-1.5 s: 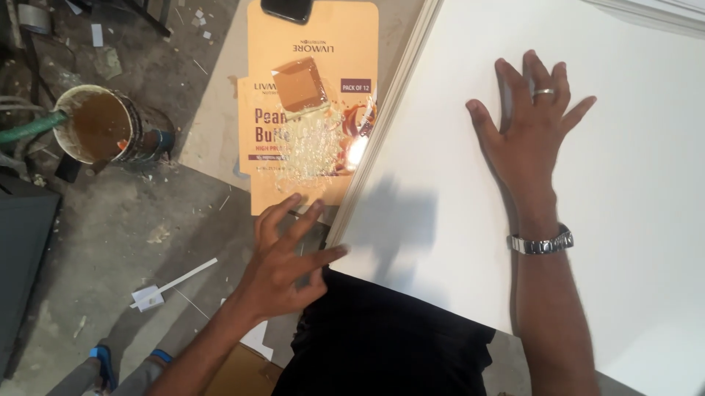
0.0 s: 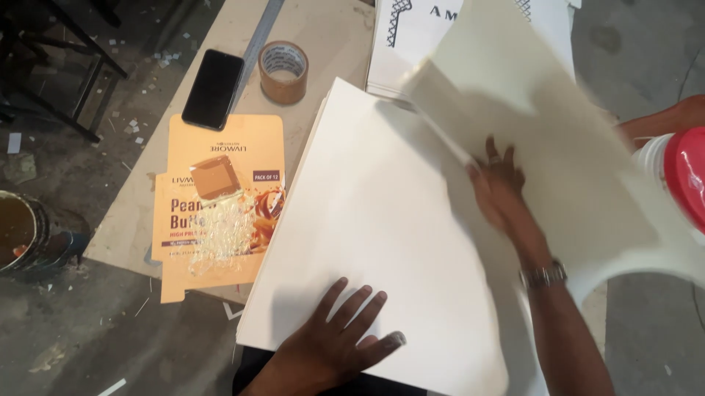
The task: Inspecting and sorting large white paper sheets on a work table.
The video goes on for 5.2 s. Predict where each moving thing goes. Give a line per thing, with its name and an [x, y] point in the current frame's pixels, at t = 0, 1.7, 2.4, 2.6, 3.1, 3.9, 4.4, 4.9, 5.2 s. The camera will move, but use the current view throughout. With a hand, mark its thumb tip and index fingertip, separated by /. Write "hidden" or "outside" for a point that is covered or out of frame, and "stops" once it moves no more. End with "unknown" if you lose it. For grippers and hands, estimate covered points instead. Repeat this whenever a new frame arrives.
large white paper sheet with AMBER print: [551, 143] [507, 71] [481, 86] stops
left hand: [375, 347]/[401, 332] [391, 349]/[369, 301] [360, 270]/[382, 228] [292, 260]/[268, 228] [240, 240]/[228, 210] [209, 258]/[213, 237] [252, 207]/[274, 185] [339, 103]/[347, 87] [343, 98]/[350, 86]
right hand: [470, 168]/[469, 155] [417, 105]/[428, 82] [389, 199]/[388, 187] [390, 196]/[389, 183] [391, 197]/[391, 184] [385, 200]/[395, 181] [377, 202]/[391, 171] stops

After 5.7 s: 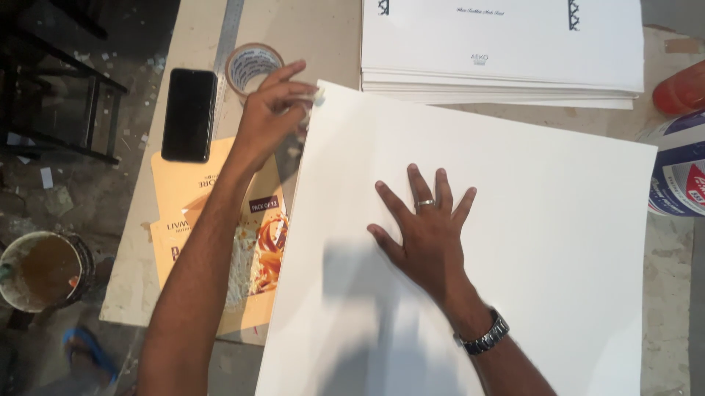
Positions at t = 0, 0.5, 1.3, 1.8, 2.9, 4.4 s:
left hand: [304, 112]/[315, 92] [306, 109]/[315, 99] [301, 84]/[310, 48] [280, 87]/[288, 32] [287, 172]/[304, 162] outside

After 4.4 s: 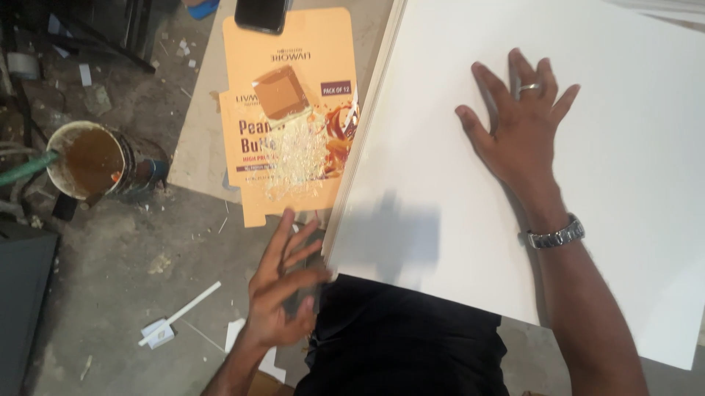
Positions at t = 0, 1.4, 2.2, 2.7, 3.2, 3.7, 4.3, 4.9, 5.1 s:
left hand: [309, 290]/[328, 273] outside [323, 218]/[338, 212] [374, 293]/[363, 224] [384, 302]/[413, 209] [395, 266]/[436, 232] [401, 310]/[420, 189] [392, 299]/[420, 220] [407, 266]/[439, 221]
right hand: [460, 112]/[478, 71] [462, 105]/[479, 59] [456, 102]/[473, 60] [460, 95]/[483, 61] [418, 326]/[422, 243] [424, 323]/[439, 244] [415, 319]/[425, 235] [437, 284]/[439, 239] [443, 292]/[445, 230]

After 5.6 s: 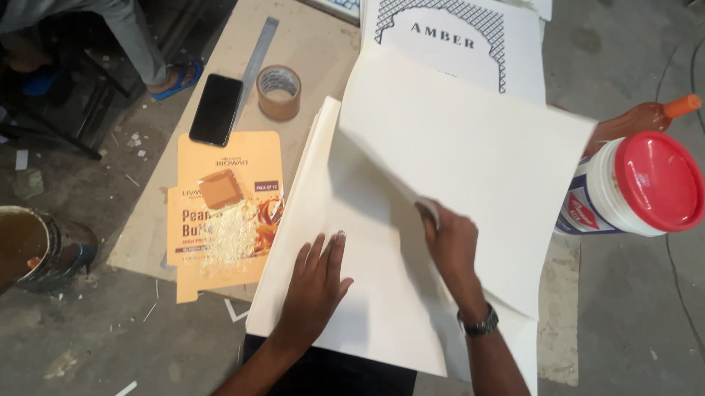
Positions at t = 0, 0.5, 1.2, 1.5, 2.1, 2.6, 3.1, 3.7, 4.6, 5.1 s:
large white paper sheet with AMBER print: [463, 165] [458, 87] [432, 50] [423, 44] [462, 62] stops
left hand: [352, 282]/[341, 239] [352, 278]/[336, 235] [355, 250]/[340, 211] [348, 238]/[331, 196] [337, 220]/[302, 179] [292, 353]/[293, 272] [261, 306]/[286, 257] [253, 223]/[246, 197] [231, 215]/[240, 201] [329, 119]/[322, 92]
right hand: [421, 211]/[420, 199] [425, 101]/[440, 94] [419, 114]/[424, 104] [418, 117]/[423, 103] [382, 145]/[392, 124] [373, 151]/[390, 127] [370, 153]/[379, 138] [365, 169]/[372, 159] [358, 188]/[368, 166] [352, 193]/[361, 167]

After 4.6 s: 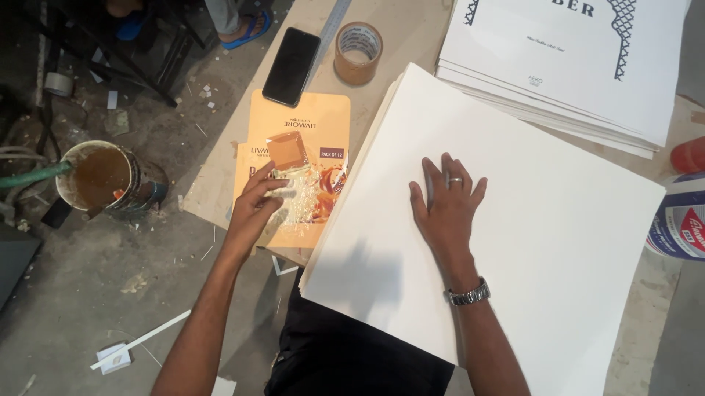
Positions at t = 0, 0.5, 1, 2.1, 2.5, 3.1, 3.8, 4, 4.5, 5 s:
left hand: [277, 204]/[287, 189] [388, 106]/[382, 74] [391, 117]/[386, 83] [399, 86]/[404, 66] [394, 89]/[398, 75] [393, 76]/[402, 65] [389, 76]/[402, 66] [380, 86]/[394, 80] [382, 92]/[392, 86] [343, 176]/[358, 171]

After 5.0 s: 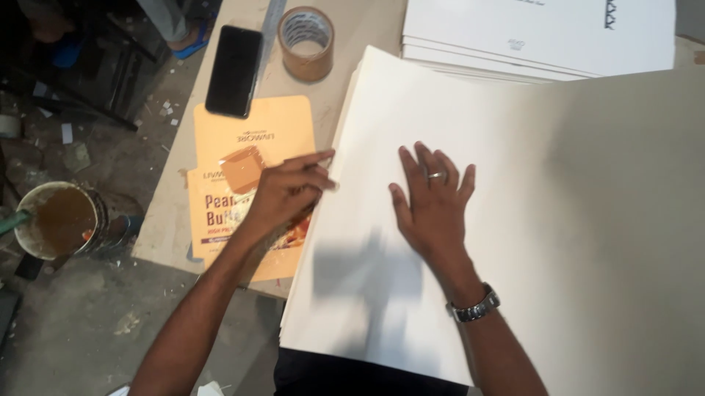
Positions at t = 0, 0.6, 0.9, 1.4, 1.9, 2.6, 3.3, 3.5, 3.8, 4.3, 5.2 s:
large white paper sheet with AMBER print: [507, 225] [507, 225] [507, 225] [507, 225] [507, 225] [507, 225] [507, 225] [507, 225] [507, 225] [507, 225] [462, 214]
left hand: [313, 191]/[329, 184] [282, 347]/[283, 343] [281, 326]/[284, 308] [266, 338]/[289, 322] [263, 317]/[284, 295] [328, 89]/[365, 73] [297, 272]/[311, 268] [264, 325]/[289, 333] [272, 355]/[288, 354] [337, 373]/[350, 329] [333, 354]/[354, 321]
right hand: [394, 187]/[404, 151] [394, 202]/[405, 168] [396, 204]/[404, 171] [396, 204]/[405, 172] [394, 200]/[404, 165] [379, 208]/[400, 167] [382, 206]/[402, 165] [382, 207]/[402, 167] [384, 208]/[406, 168] [386, 220]/[395, 189] [398, 356]/[377, 295]

